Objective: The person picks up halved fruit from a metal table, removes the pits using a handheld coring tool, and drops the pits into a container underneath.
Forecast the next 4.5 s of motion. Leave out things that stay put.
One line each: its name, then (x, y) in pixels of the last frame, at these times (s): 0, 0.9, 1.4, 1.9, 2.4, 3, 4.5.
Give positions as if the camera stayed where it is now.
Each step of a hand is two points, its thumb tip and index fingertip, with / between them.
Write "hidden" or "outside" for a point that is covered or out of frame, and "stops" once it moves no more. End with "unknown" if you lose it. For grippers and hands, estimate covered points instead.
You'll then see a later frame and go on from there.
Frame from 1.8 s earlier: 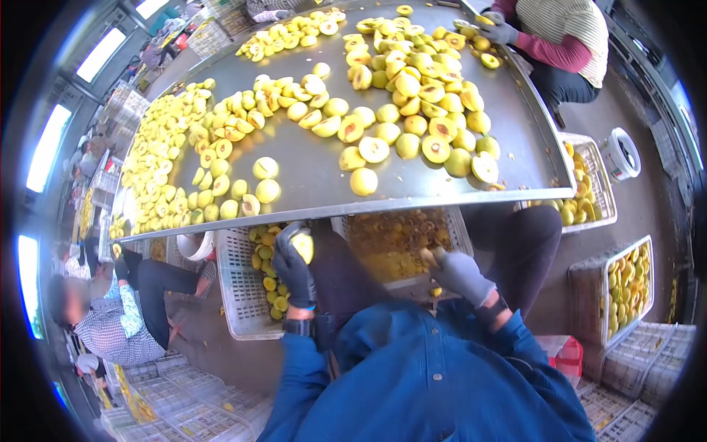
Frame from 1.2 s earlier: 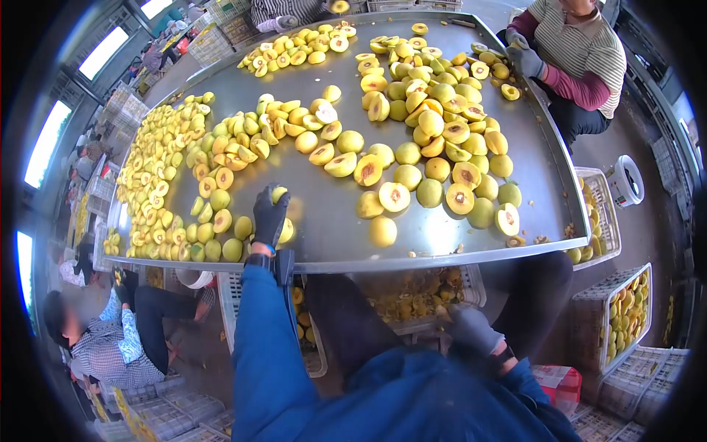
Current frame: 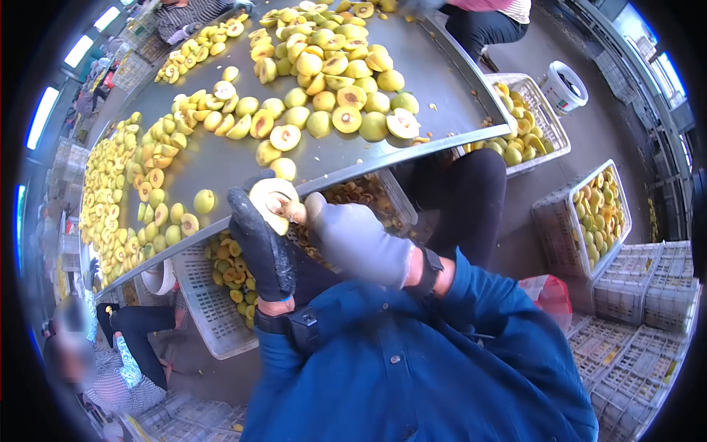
wooden-handled coring tool: (294, 211) (308, 235) (312, 242) (298, 230) (366, 217) (368, 216) (312, 209)
yellow peach half: (273, 203) (286, 211) (301, 217) (284, 202) (233, 235) hidden hidden
yellow peach half: (204, 201) (204, 201) (204, 201) (204, 201) (204, 201) (208, 196) (290, 199)
left hand: (237, 194)/(269, 182) (237, 189)/(277, 167) (268, 196)/(295, 195) (254, 200)/(265, 178) (206, 238)/(224, 217) (217, 197)/(203, 188) (262, 194)/(275, 172)
right hand: (314, 228)/(318, 220) (310, 259)/(305, 244) (327, 264)/(321, 251) (308, 245)/(311, 228) (371, 226)/(375, 222) (366, 227)/(378, 216) (321, 227)/(331, 220)

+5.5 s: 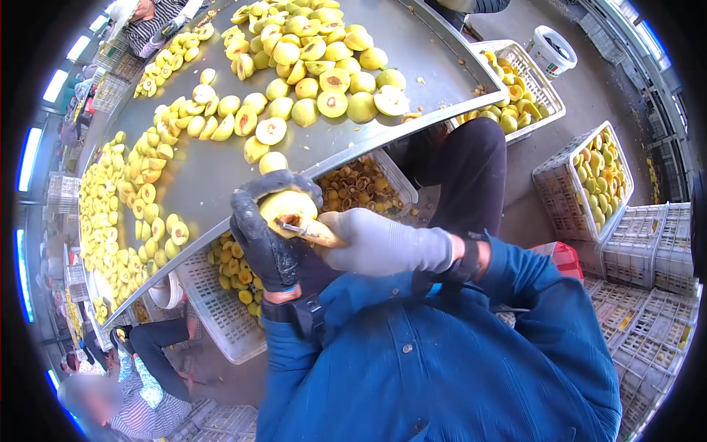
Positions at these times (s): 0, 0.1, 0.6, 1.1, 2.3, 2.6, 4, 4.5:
wooden-handled coring tool: (317, 232) (317, 232) (312, 206) (313, 210) (288, 221) (327, 182) (294, 190) (284, 208)
yellow peach half: (287, 211) (298, 213) (291, 188) (291, 186) (276, 202) (282, 208) hidden hidden
yellow peach half: hidden hidden hidden hidden hidden hidden (202, 209) (255, 202)
left hand: (264, 192)/(283, 176) (265, 195)/(289, 188) (244, 183)/(278, 163) (257, 169)/(285, 164) (234, 208)/(266, 184) (243, 217)/(270, 185) (203, 206)/(195, 199) (239, 203)/(236, 180)
right hand: (324, 259)/(317, 243) (342, 252)/(335, 235) (334, 220)/(333, 203) (329, 235)/(325, 215) (293, 232)/(286, 214) (306, 195)/(316, 178) (291, 208)/(292, 192) (292, 218)/(309, 215)

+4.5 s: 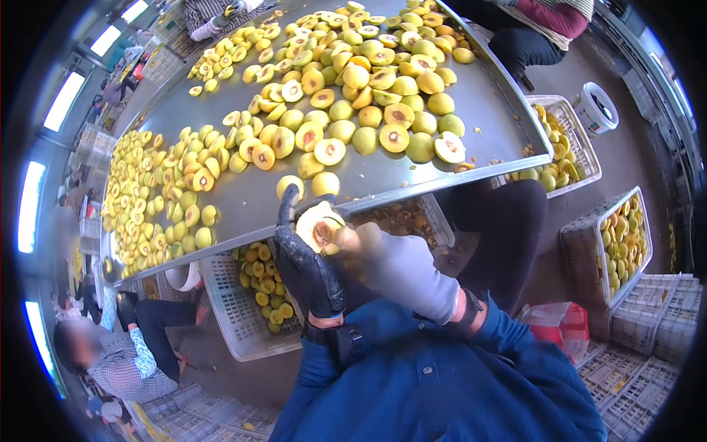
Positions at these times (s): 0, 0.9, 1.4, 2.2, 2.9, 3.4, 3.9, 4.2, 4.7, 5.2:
wooden-handled coring tool: (345, 238) (346, 245) (347, 244) (365, 261) (397, 247) (409, 241) (352, 237) (344, 247) (351, 247) (364, 263)
yellow peach half: (319, 227) (322, 232) (329, 226) (362, 245) (291, 236) hidden hidden hidden hidden hidden
yellow peach half: (289, 188) (289, 188) (289, 188) (289, 188) (289, 188) (289, 188) (294, 225) (321, 235) (331, 235) (352, 238)
left hand: (305, 226)/(301, 200) (284, 228)/(297, 193) (296, 227)/(298, 187) (335, 228)/(357, 211) (295, 227)/(278, 214) (294, 197)/(273, 177) (282, 212)/(294, 200) (309, 222)/(312, 208) (297, 219)/(327, 212) (335, 229)/(342, 213)
right hand: (351, 249)/(367, 249) (357, 267)/(364, 249) (357, 271)/(364, 256) (378, 283)/(375, 275) (410, 248)/(409, 240) (410, 253)/(414, 241) (357, 255)/(359, 245) (351, 257)/(365, 253) (371, 263)/(370, 244) (373, 285)/(370, 271)

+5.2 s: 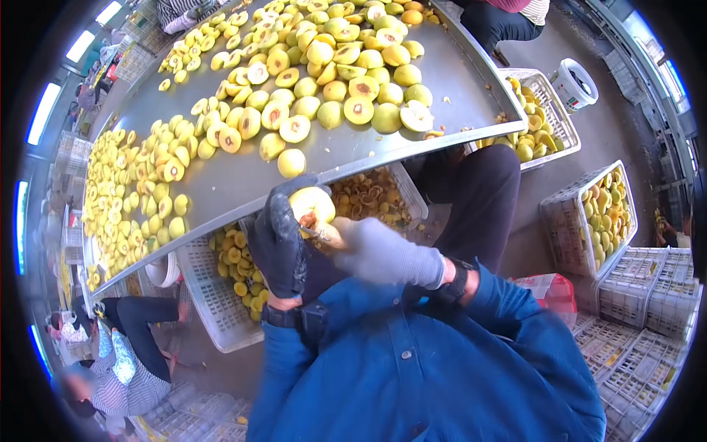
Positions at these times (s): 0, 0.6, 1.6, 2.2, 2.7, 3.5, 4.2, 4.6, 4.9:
wooden-handled coring tool: (327, 234) (322, 238) (371, 215) (307, 203) (315, 200) (309, 214) (322, 230) (322, 233) (314, 228)
yellow peach half: (272, 146) (272, 146) (265, 154) (284, 194) (292, 186) (281, 209) (296, 200) (294, 215) (288, 207)
left hand: (291, 197)/(299, 182) (260, 192)/(295, 170) (266, 144)/(265, 140) (243, 189)/(280, 164) (277, 179)/(275, 153) (236, 194)/(285, 179) (275, 200)/(295, 181) (273, 206)/(287, 189) (254, 200)/(270, 178)
right hand: (338, 256)/(334, 243) (323, 254)/(324, 243) (376, 227)/(383, 217) (318, 217)/(328, 211) (319, 223)/(325, 210) (320, 228)/(334, 223) (324, 257)/(317, 247) (335, 254)/(328, 237) (323, 256)/(321, 240)

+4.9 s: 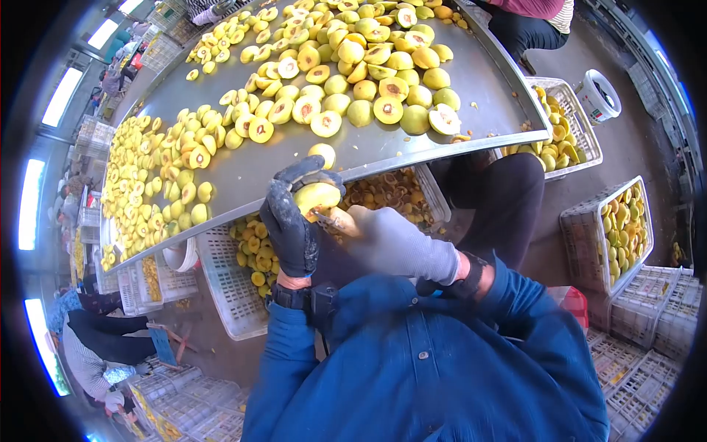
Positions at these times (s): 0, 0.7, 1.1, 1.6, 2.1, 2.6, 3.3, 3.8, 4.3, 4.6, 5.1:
wooden-handled coring tool: (340, 221) (371, 198) (367, 213) (283, 256) (303, 240) (389, 218) (336, 190) (340, 203) (344, 207) (395, 205) (409, 225)
yellow peach half: (317, 199) (303, 187) (242, 234) (255, 251) (259, 286) hidden hidden hidden hidden hidden hidden
yellow peach half: (321, 155) (321, 155) (321, 155) (321, 155) (321, 155) (324, 153) (320, 178) (321, 174) (338, 182) (276, 210) hidden
left hand: (285, 189)/(301, 170) (277, 179)/(297, 158) (244, 230)/(242, 218) (246, 268)/(244, 243) (240, 291)/(227, 275) (333, 160)/(309, 144) (303, 182)/(291, 167) (295, 165)/(310, 149) (347, 191)/(322, 157) (263, 207)/(265, 189) (257, 147)/(247, 138)
right hand: (348, 249)/(347, 233) (372, 212)/(366, 202) (367, 225)/(372, 216) (284, 264)/(284, 255) (301, 257)/(304, 251) (385, 229)/(395, 218) (340, 204)/(354, 197) (337, 228)/(329, 210) (346, 234)/(351, 251) (399, 213)/(406, 208) (411, 237)/(415, 229)

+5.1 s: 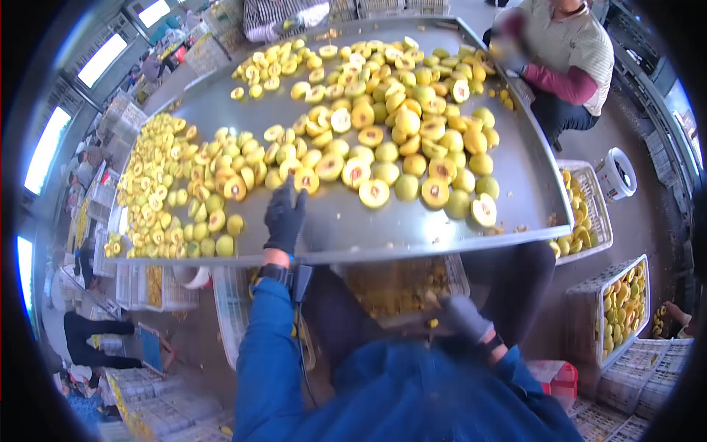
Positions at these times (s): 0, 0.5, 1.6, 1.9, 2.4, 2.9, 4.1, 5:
wooden-handled coring tool: (433, 301) (426, 284) (413, 284) (406, 282) (417, 293) (409, 283) (369, 290) hidden
yellow peach half: (306, 181) (334, 212) (406, 273) (407, 275) (410, 275) (407, 272) (301, 286) (343, 303)
left hand: (302, 200)/(293, 187) (333, 216)/(336, 204) (394, 265)/(389, 239) (399, 269)/(390, 239) (391, 259)/(401, 237) (386, 254)/(397, 233) (274, 274)/(309, 247) (293, 269)/(329, 253)
right hand: (433, 312)/(437, 305) (424, 298)/(421, 286) (414, 303)/(427, 299) (411, 310)/(421, 299) (409, 325)/(402, 299) (413, 307)/(411, 290) (365, 323)/(357, 300) (367, 326)/(366, 324)

